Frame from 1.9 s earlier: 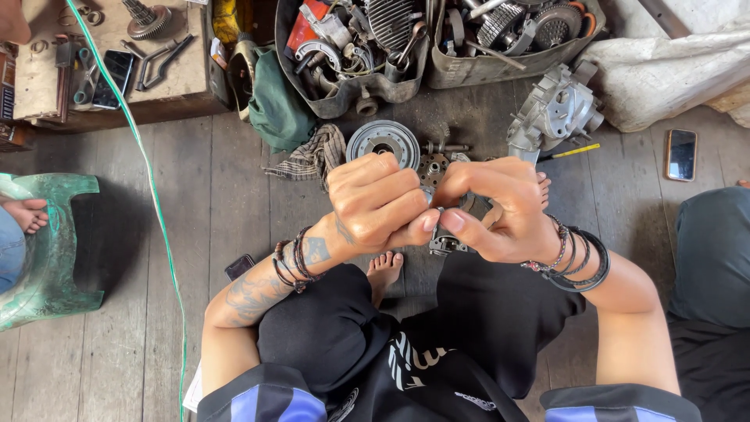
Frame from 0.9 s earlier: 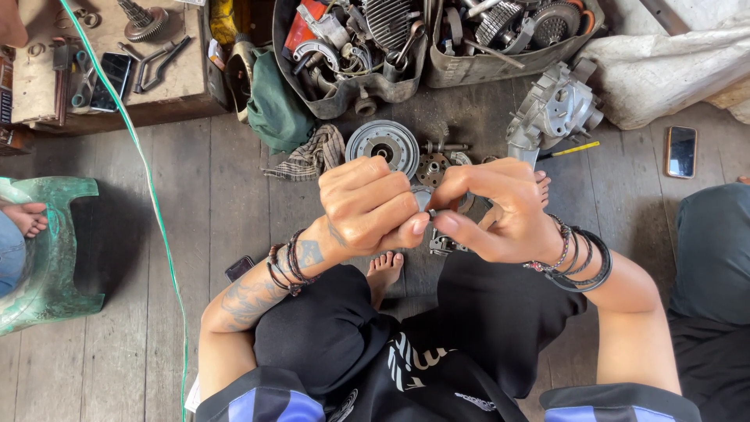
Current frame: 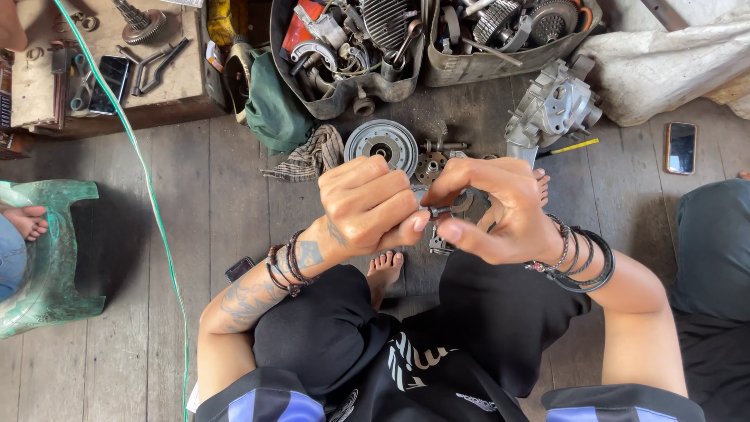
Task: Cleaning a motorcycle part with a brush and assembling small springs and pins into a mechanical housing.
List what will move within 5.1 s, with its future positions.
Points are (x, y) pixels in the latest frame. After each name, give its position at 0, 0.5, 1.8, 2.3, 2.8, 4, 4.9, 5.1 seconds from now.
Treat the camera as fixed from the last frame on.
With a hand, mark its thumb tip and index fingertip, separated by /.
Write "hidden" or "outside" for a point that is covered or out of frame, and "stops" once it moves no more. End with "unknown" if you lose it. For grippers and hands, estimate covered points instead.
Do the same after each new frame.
small threaded metal pin with nut: (438, 212) (437, 212) (444, 212) (456, 209) stops
left hand: (424, 216)/(397, 217) (425, 216)/(396, 218) (444, 216)/(423, 218) (458, 213)/(437, 214) (451, 213)/(432, 213) stops
right hand: (439, 223)/(429, 206) (438, 220)/(432, 204) (451, 211)/(448, 214) (460, 209)/(454, 205) (457, 212)/(449, 203) (456, 214)/(449, 204) (453, 218)/(452, 196) (460, 221)/(452, 196)

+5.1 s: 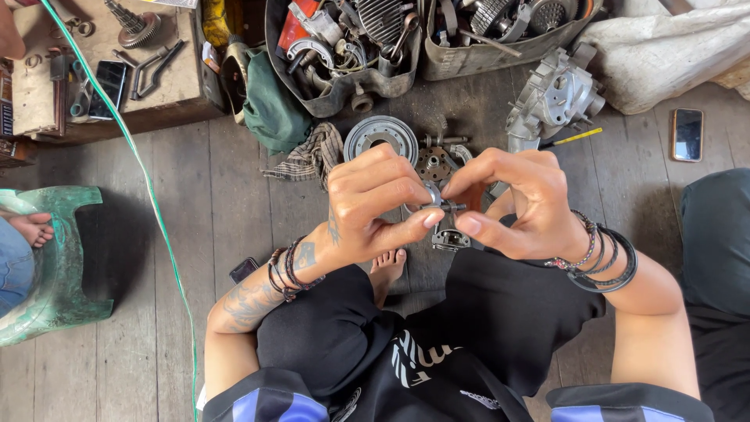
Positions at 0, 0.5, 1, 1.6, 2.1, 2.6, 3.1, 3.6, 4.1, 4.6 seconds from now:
right hand: (456, 219)/(448, 194) (464, 209)/(468, 194) (467, 212)/(467, 180) (458, 197)/(462, 183) (455, 207)/(465, 181) (457, 208)/(467, 189) (461, 203)/(468, 187) (457, 201)/(464, 188) (457, 199)/(452, 190) (454, 198)/(450, 202)

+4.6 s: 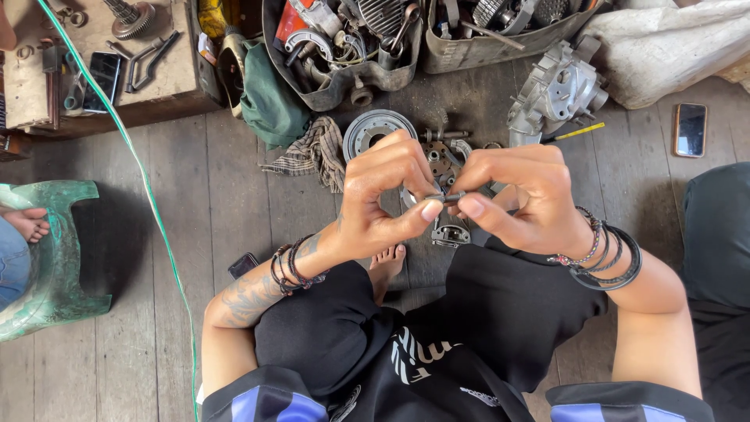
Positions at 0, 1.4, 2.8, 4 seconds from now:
right hand: (456, 196)/(452, 201) (457, 218)/(460, 189) (462, 196)/(461, 202) (480, 213)/(470, 164)

